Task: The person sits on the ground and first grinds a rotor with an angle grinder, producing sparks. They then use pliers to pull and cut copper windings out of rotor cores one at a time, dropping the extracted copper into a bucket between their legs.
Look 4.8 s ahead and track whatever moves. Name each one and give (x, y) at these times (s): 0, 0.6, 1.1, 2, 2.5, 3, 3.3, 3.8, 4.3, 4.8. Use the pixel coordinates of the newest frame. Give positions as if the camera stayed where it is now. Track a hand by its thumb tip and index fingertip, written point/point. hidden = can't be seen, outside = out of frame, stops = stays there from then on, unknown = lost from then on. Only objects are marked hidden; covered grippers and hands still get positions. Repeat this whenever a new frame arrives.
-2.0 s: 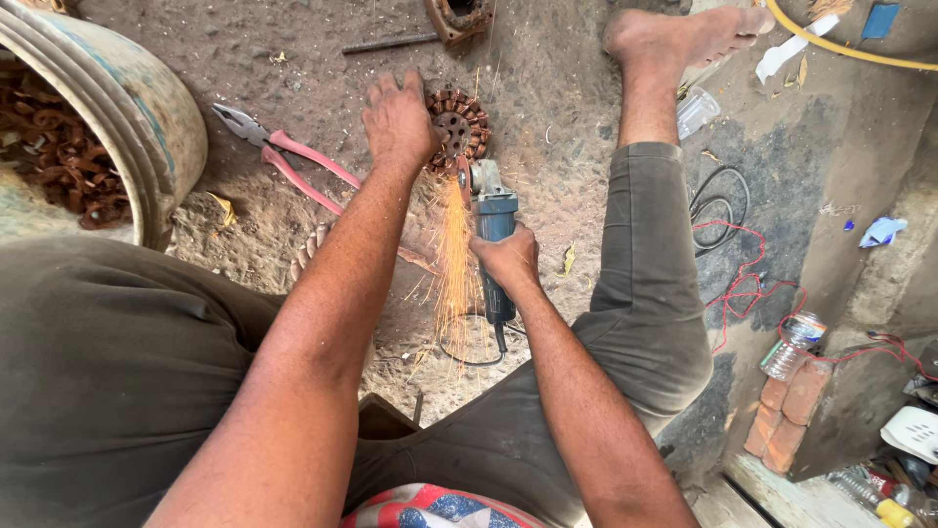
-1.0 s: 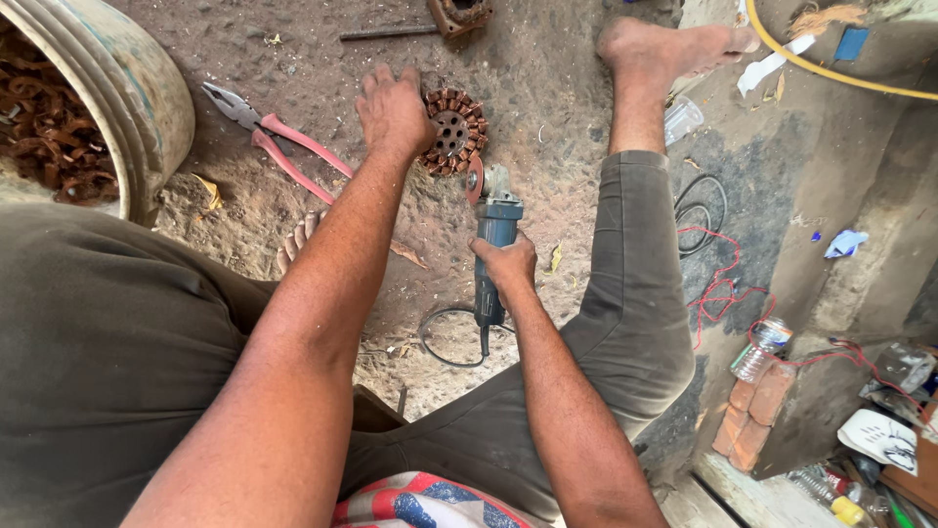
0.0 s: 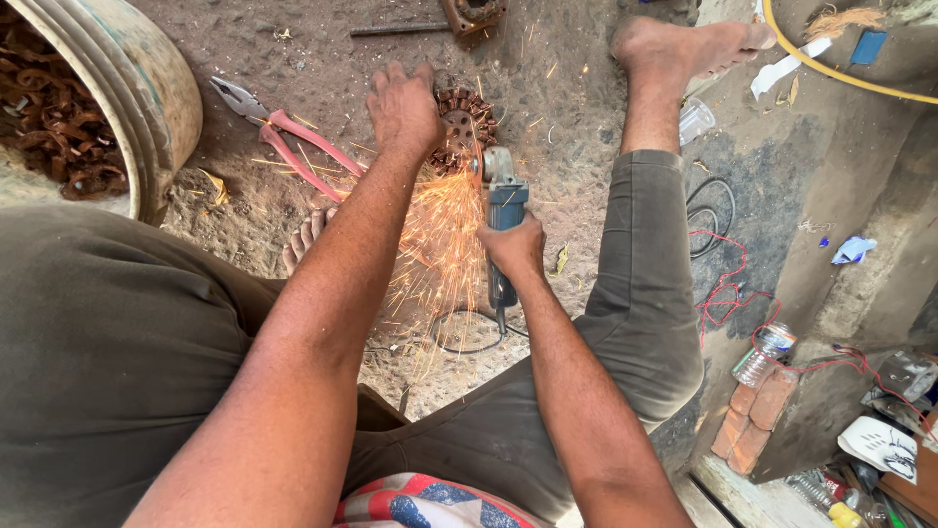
blue angle grinder with red disc: (504, 219) (507, 233) (510, 235) (515, 205) (557, 200) (528, 207) (519, 198) (550, 235) (644, 249) (668, 168)
left hand: (435, 129)/(424, 81) (426, 108)/(439, 75) (425, 119)/(438, 77) (428, 113)/(434, 77) (448, 129)/(452, 107) (432, 255)/(432, 215) (445, 260)/(427, 206) (473, 247)/(465, 200) (525, 210)/(529, 143) (447, 391)/(486, 370)
right hand: (486, 234)/(506, 224) (485, 239)/(502, 233) (491, 248)/(522, 234) (497, 225)/(514, 211) (537, 184)/(542, 185) (472, 155)/(472, 158) (463, 155)/(465, 150) (483, 176)/(499, 156) (565, 162)/(646, 119) (607, 166)/(682, 119)

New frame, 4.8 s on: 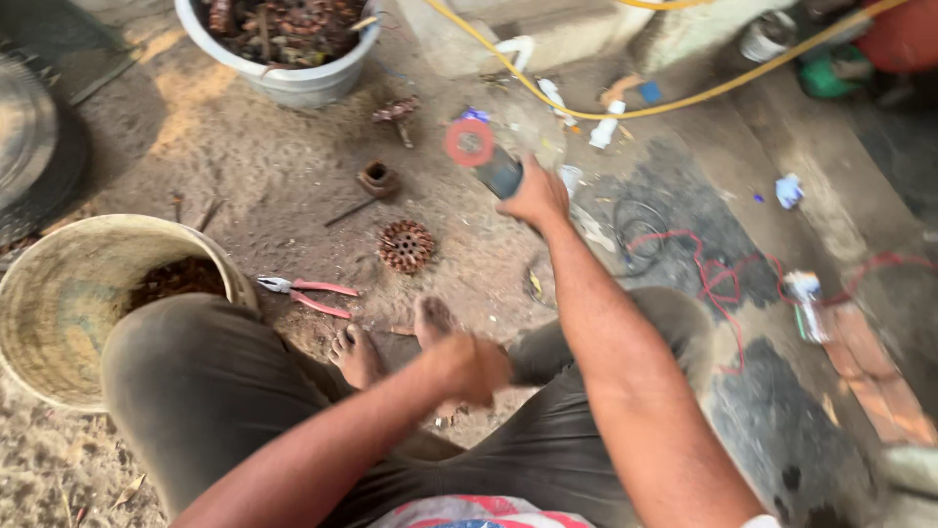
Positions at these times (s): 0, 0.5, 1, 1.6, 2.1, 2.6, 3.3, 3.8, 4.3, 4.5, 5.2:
blue angle grinder with red disc: (498, 173) (471, 207) (470, 214) (466, 208) stops
round rotor core with copper windings: (406, 246) (406, 246) (406, 246) (406, 246) (406, 246) (406, 246) (406, 246) (406, 246) (406, 246) (407, 251) (438, 207)
pink-handled pliers: (300, 290) (300, 290) (300, 290) (300, 291) (359, 241) (518, 170) (528, 161) (533, 149) (529, 124) (526, 120) (540, 109)
dirty cream bucket of copper scrap: (120, 301) (120, 301) (120, 301) (120, 301) (120, 301) (117, 308) (122, 305) (270, 238) (280, 228) stops
left hand: (477, 404)/(503, 379) (376, 353)/(360, 338) (390, 382)/(382, 366) (389, 379)/(380, 365) (330, 296)/(312, 289) (245, 284)/(205, 288) (228, 281)/(220, 288) (364, 279)/(339, 264) (411, 279)/(409, 251) (412, 292)/(412, 244) (474, 250)/(420, 186)
right hand: (498, 210)/(520, 164) (466, 239)/(493, 219) (468, 246)/(493, 223) (324, 338)/(328, 294) (370, 276)/(379, 263) (520, 216)/(522, 212) (528, 200)/(529, 202) (529, 192)/(529, 193) (536, 194)/(535, 203) (544, 193)/(540, 200) (546, 171)/(546, 174)

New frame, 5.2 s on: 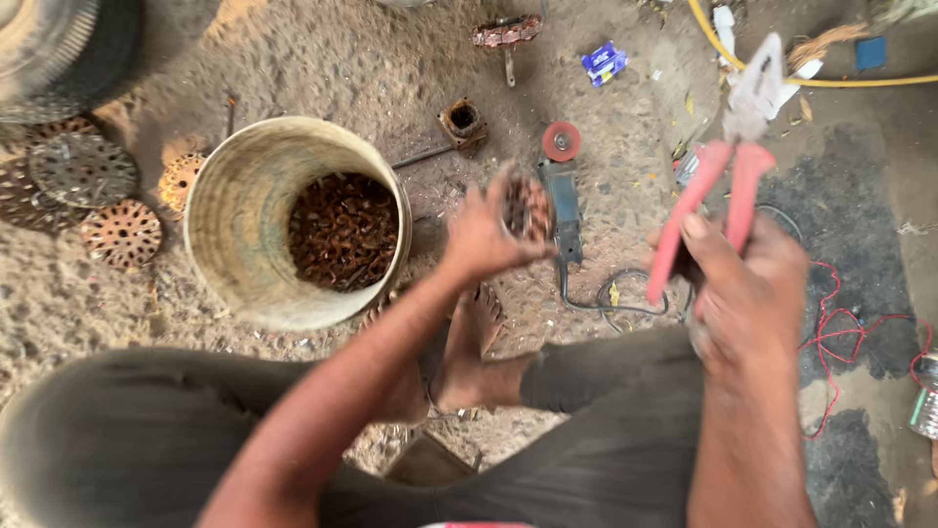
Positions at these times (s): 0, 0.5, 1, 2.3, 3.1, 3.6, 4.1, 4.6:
round rotor core with copper windings: (525, 213) (272, 188) (278, 198) (283, 205) (333, 213) (352, 219) (329, 219) (309, 208)
pink-handled pliers: (734, 155) (579, 158) (440, 161) (521, 175) (436, 257) (440, 278) (434, 274) (442, 268)
left hand: (553, 256)/(511, 154) (327, 169)/(220, 63) (281, 155)/(265, 132) (252, 143)/(339, 148) (337, 148)/(370, 145) (323, 132)/(390, 171) (343, 129)/(364, 144) (308, 115)/(312, 149)
right hand: (693, 218)/(690, 214) (545, 221)/(562, 221) (435, 210)/(462, 181) (503, 233)/(507, 238) (451, 308)/(450, 255) (446, 337)/(457, 313) (441, 329)/(444, 315) (463, 323)/(443, 312)

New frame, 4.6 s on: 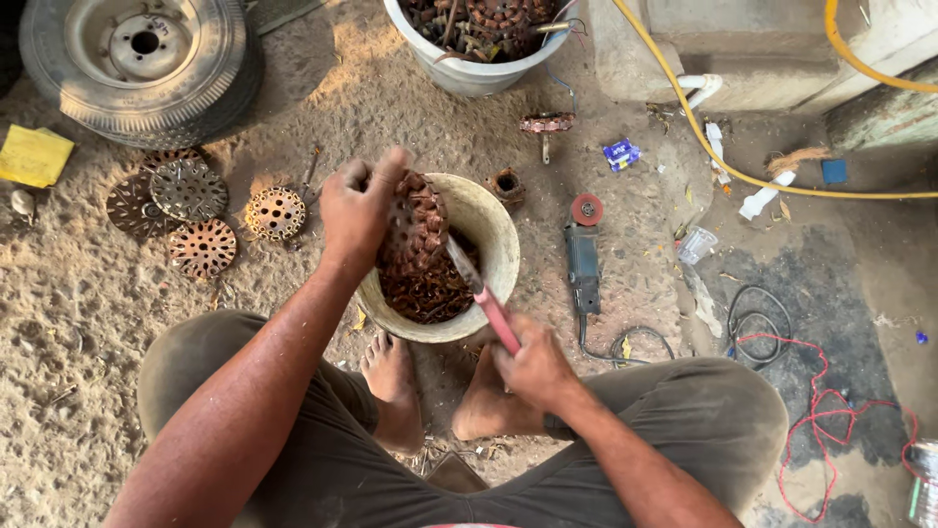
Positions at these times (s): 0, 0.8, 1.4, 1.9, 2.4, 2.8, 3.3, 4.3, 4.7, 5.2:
round rotor core with copper windings: (412, 224) (421, 242) (425, 263) (426, 257) (425, 248) (414, 211) (431, 207) (415, 224) (414, 218) (393, 219)
pink-handled pliers: (485, 299) (499, 305) (501, 317) (502, 314) (477, 336) (467, 313) (490, 304) (497, 282) (485, 288) (482, 282)
left hand: (410, 160)/(398, 188) (426, 166)/(446, 201) (443, 197)/(445, 212) (451, 195)/(456, 222) (433, 166)/(439, 209) (379, 134)/(384, 170) (448, 184)/(410, 142) (426, 190)/(413, 190) (412, 178)/(404, 184) (365, 167)/(405, 184)
right hand: (500, 349)/(482, 339) (514, 346)/(494, 311) (516, 362)/(506, 315) (513, 347)/(514, 291) (477, 399)/(471, 366) (474, 396)/(446, 367) (499, 369)/(475, 338) (493, 328)/(500, 305) (506, 332)/(499, 313) (514, 341)/(490, 300)

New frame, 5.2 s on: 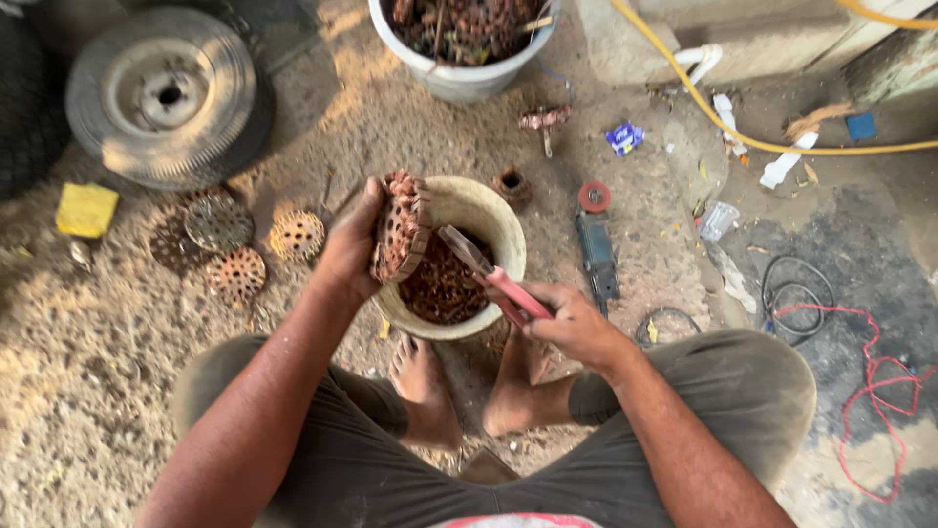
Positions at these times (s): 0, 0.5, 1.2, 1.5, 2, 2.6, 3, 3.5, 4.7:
round rotor core with copper windings: (402, 226) (418, 237) (430, 246) (414, 232) (428, 237) (432, 241) (421, 228) (428, 238) (418, 284)
pink-handled pliers: (494, 277) (499, 290) (503, 306) (480, 333) (497, 327) (526, 257) (515, 289) (515, 287) (503, 338)
left hand: (370, 180)/(410, 192) (405, 200)/(434, 207) (427, 209)/(441, 220) (419, 203)/(415, 190) (440, 227)/(423, 195) (447, 216)/(416, 207) (416, 190)/(403, 194) (415, 195)/(430, 202) (437, 246)/(450, 248)
right hand: (531, 331)/(504, 295) (525, 336)/(501, 294) (509, 343)/(517, 344) (505, 365)/(499, 377) (513, 375)/(509, 385) (516, 292)/(529, 277) (527, 327)/(524, 291) (518, 329)/(509, 306) (495, 374)/(489, 345)

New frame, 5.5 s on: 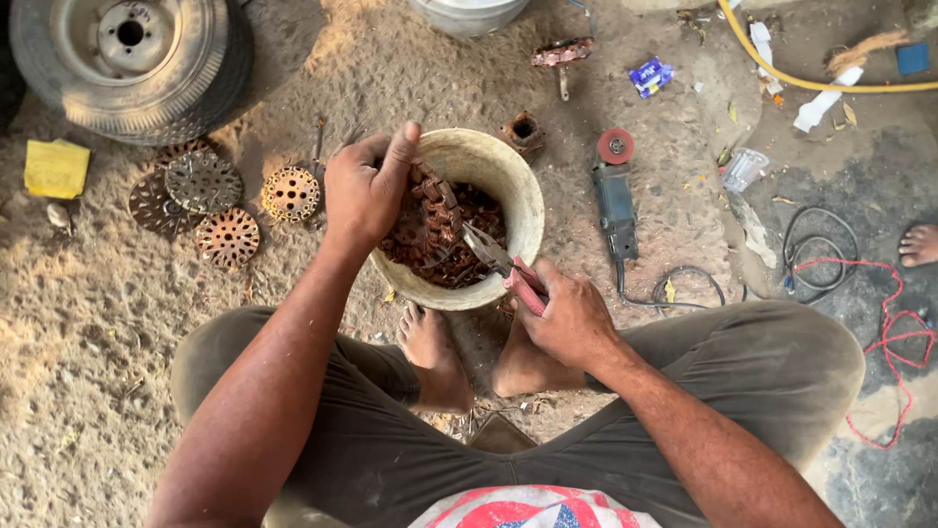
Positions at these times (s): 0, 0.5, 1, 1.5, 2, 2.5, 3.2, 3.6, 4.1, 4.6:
round rotor core with copper windings: (422, 217) (404, 218) (413, 222) (420, 238) (431, 249) (417, 222) (430, 248) (442, 231) (420, 224) (435, 246)
pink-handled pliers: (514, 276) (487, 291) (508, 279) (509, 284) (506, 309) (486, 317) (509, 302) (521, 294) (488, 333) (514, 297)
left hand: (412, 133)/(407, 163) (356, 128)/(402, 178) (375, 129)/(424, 163) (419, 147)/(447, 169) (447, 155)/(451, 209) (371, 126)/(414, 176) (446, 155)/(456, 205) (443, 135)/(433, 178) (376, 137)/(402, 173) (437, 140)/(451, 196)
right hand: (515, 299)/(532, 281) (485, 334)/(493, 304) (511, 310)/(503, 278) (516, 315)/(504, 278) (507, 339)/(505, 321) (492, 369)/(467, 338) (512, 328)/(495, 286) (534, 311)/(536, 295) (492, 376)/(489, 377) (510, 322)/(498, 271)

